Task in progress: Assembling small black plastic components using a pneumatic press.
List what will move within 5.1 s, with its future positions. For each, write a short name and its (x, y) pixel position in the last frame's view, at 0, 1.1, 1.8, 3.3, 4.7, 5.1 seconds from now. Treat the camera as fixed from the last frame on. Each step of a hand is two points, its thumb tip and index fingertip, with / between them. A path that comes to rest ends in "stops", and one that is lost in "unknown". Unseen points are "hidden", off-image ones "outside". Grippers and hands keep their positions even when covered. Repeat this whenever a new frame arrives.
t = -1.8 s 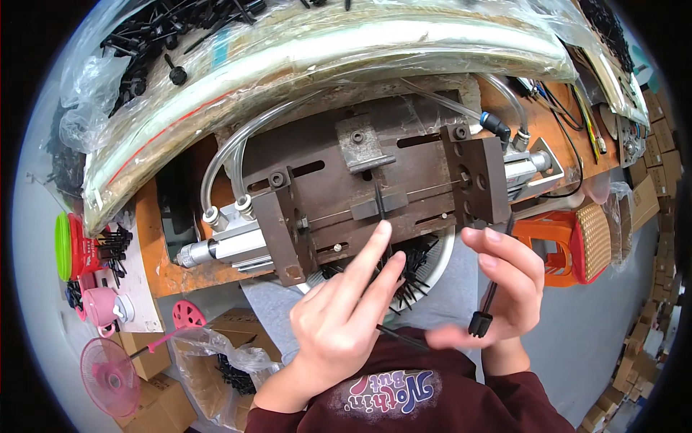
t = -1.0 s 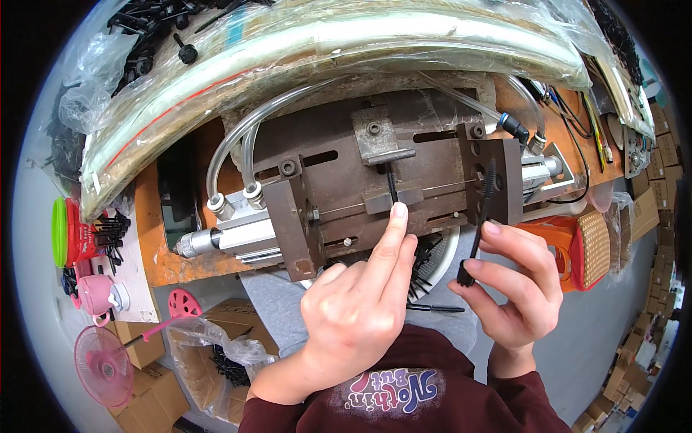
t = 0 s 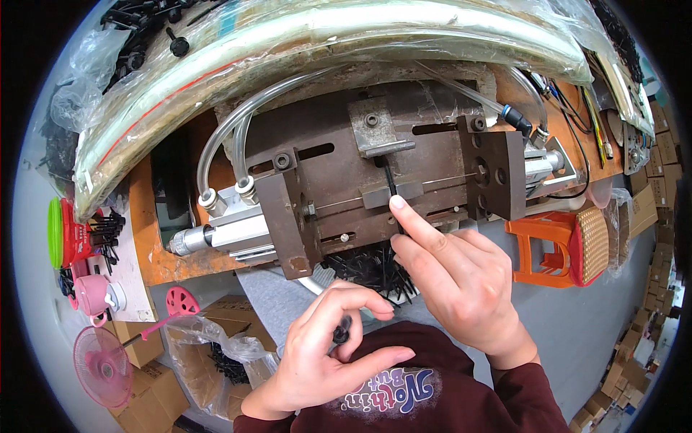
black mascara wand: (342, 330) (412, 301) (430, 349) (432, 319) hidden (431, 315)
black mascara wand: hidden (343, 365) (351, 426) (367, 419) hidden (367, 416)
small black brush tip: hidden hidden (466, 268) (451, 282) (440, 297) (449, 285)
left hand: (403, 358)/(381, 307) (397, 343)/(394, 316) (404, 385)/(415, 372) (388, 363)/(413, 344) unknown
right hand: (419, 262)/(411, 248) (438, 281)/(425, 257) (486, 239)/(452, 251) (468, 254)/(438, 270) (447, 285)/(426, 280) (451, 280)/(431, 278)

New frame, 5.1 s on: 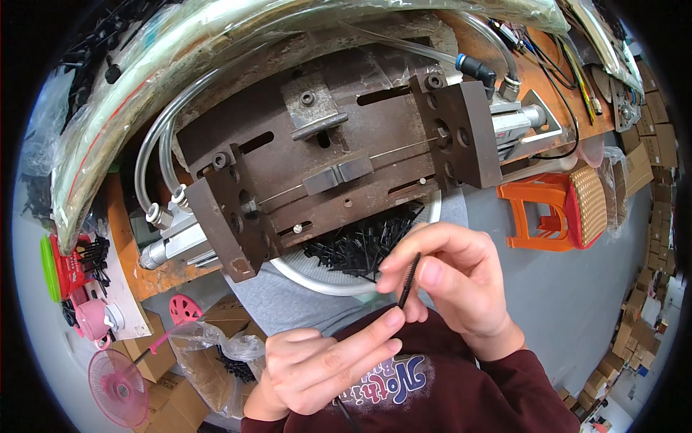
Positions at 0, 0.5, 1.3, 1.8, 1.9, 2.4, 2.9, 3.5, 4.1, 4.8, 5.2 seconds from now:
black mascara wand: (400, 305) (247, 321) (112, 308) (123, 226) (117, 234) (103, 256) (103, 256) (103, 256) (103, 256) hidden hidden
black mascara wand: (345, 414) (280, 420) hidden hidden hidden (212, 350) hidden hidden hidden hidden hidden
small black brush tip: (412, 273) (284, 244) hidden hidden hidden hidden hidden hidden hidden hidden hidden
small black brush tip: hidden hidden hidden hidden hidden hidden (234, 338) hidden hidden (384, 251) (404, 278)
black wand stem with cap: hidden hidden hidden hidden hidden hidden hidden hidden hidden (226, 363) (380, 304)
left hand: (377, 349)/(386, 342) (297, 366)/(287, 362) (146, 311)/(124, 309) (135, 232)/(123, 226) (128, 239)/(117, 236) (214, 362)/(254, 359) (264, 357)/(289, 367) unknown
right hand: (413, 267)/(390, 266) (291, 219)/(259, 157) unknown

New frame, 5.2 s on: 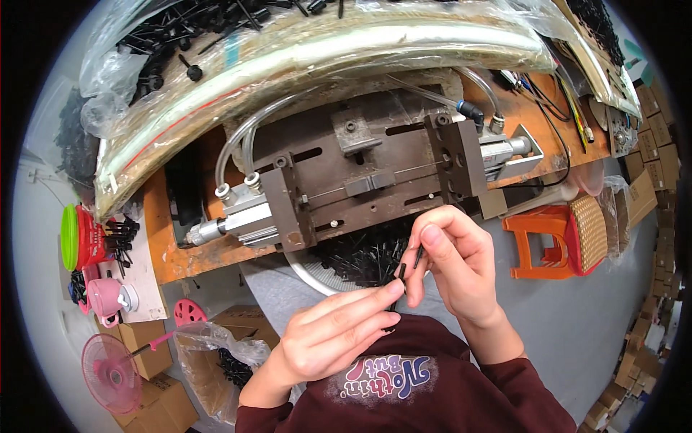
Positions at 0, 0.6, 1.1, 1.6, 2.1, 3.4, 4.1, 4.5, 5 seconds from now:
small black brush tip: (418, 257) (416, 259) (409, 270) (407, 272) hidden hidden hidden hidden hidden
black wand stem with cap: (397, 287) (405, 292) (402, 295) (399, 297) (383, 220) (371, 180) hidden hidden hidden
left hand: (383, 333)/(390, 316) (383, 331)/(390, 318) (381, 334)/(387, 321) (380, 334)/(386, 321) (381, 285)/(384, 266) (381, 245)/(380, 226) (403, 323)/(415, 283) (388, 316)/(394, 286) (397, 321)/(402, 300)
right hand: (431, 228)/(413, 238) (428, 232)/(411, 244) (419, 248)/(402, 252) (412, 253)/(398, 256) (408, 251)/(399, 240) outside outside outside (443, 6)/outside

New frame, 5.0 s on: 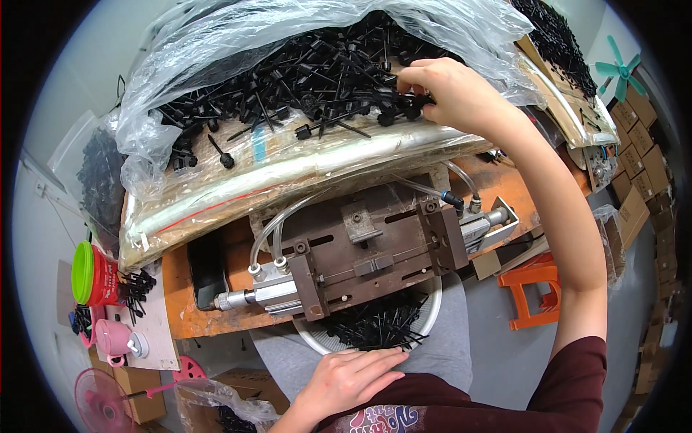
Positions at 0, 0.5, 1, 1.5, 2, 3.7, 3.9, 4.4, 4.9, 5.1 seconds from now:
black mascara wand: hidden (430, 82) (430, 220) (377, 274) (375, 265) hidden hidden hidden hidden hidden
black mascara wand: hidden (464, 84) (474, 311) (471, 329) (477, 306) (369, 266) (374, 261) (374, 258) (383, 279) hidden
left hand: (398, 375)/(403, 357) (405, 365)/(408, 350) (393, 341)/(375, 308) (388, 327)/(387, 306) (386, 313)/(383, 295) (380, 318)/(378, 306) (385, 312)/(383, 298) (386, 310)/(384, 298) (404, 337)/(395, 321) (383, 340)/(347, 301)
right hand: (429, 101)/(408, 86) (434, 89)/(429, 73) (430, 258)/(411, 235) (439, 305)/(429, 292) (487, 385)/(473, 272) (340, 132)/(329, 118) (321, 115)/(306, 110) (300, 130)/(290, 128) (362, 83)/(361, 64) (403, 207)/(414, 178)

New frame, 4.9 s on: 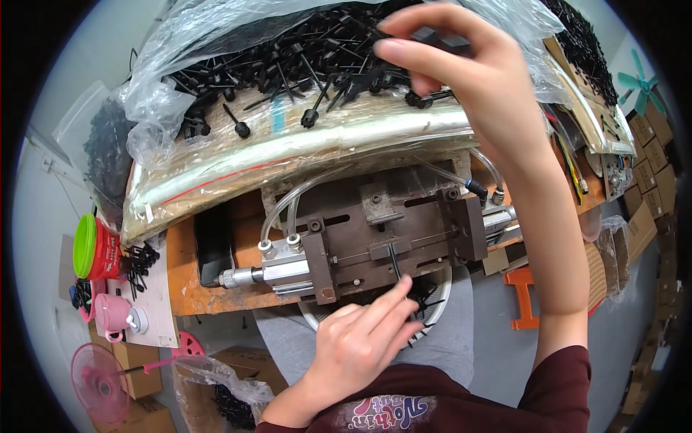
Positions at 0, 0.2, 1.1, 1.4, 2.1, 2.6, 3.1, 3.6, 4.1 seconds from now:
black mascara wand: hidden (411, 182) (389, 252) (388, 248) (390, 254) hidden hidden hidden hidden
black mascara wand: hidden (481, 192) (472, 270) (484, 274) (416, 273) (389, 247) (381, 248) hidden hidden
left hand: (413, 327)/(406, 309) (394, 329)/(361, 286) (398, 303)/(397, 285) (399, 298)/(396, 284) (399, 306)/(396, 292) (399, 408)/(420, 355) outside (331, 371)/(341, 353) (341, 326)/(328, 306)
right hand: (392, 57)/(392, 39) (428, 190)/(441, 160) (447, 330)/(476, 268) (461, 344)/(491, 267) (422, 316)/(423, 302) (409, 296)/(406, 286) (406, 299)/(399, 289) (371, 347)/(367, 337) (401, 328)/(402, 321)

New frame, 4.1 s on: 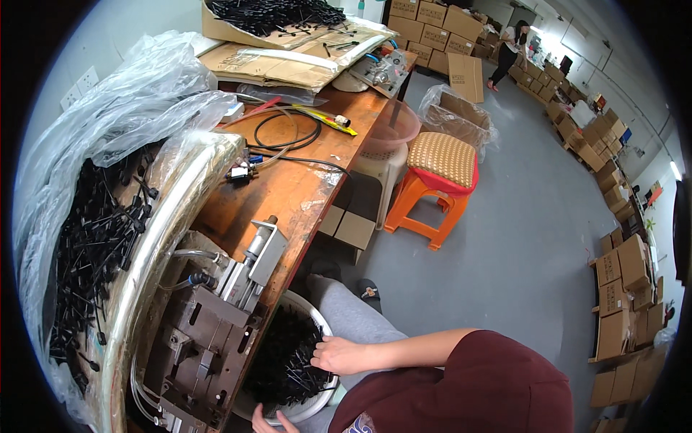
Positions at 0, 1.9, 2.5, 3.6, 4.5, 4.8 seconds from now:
left hand: (279, 410)/(258, 406) (306, 397)/(308, 382) (303, 397)/(288, 383) (323, 399)/(308, 381) (319, 401)/(309, 387) (317, 404)/(311, 392)
right hand: (325, 367)/(319, 362) (319, 422)/(316, 419) (471, 244)/(499, 163) (135, 253)/(120, 239) (111, 243)/(87, 239) (109, 256)/(95, 257)

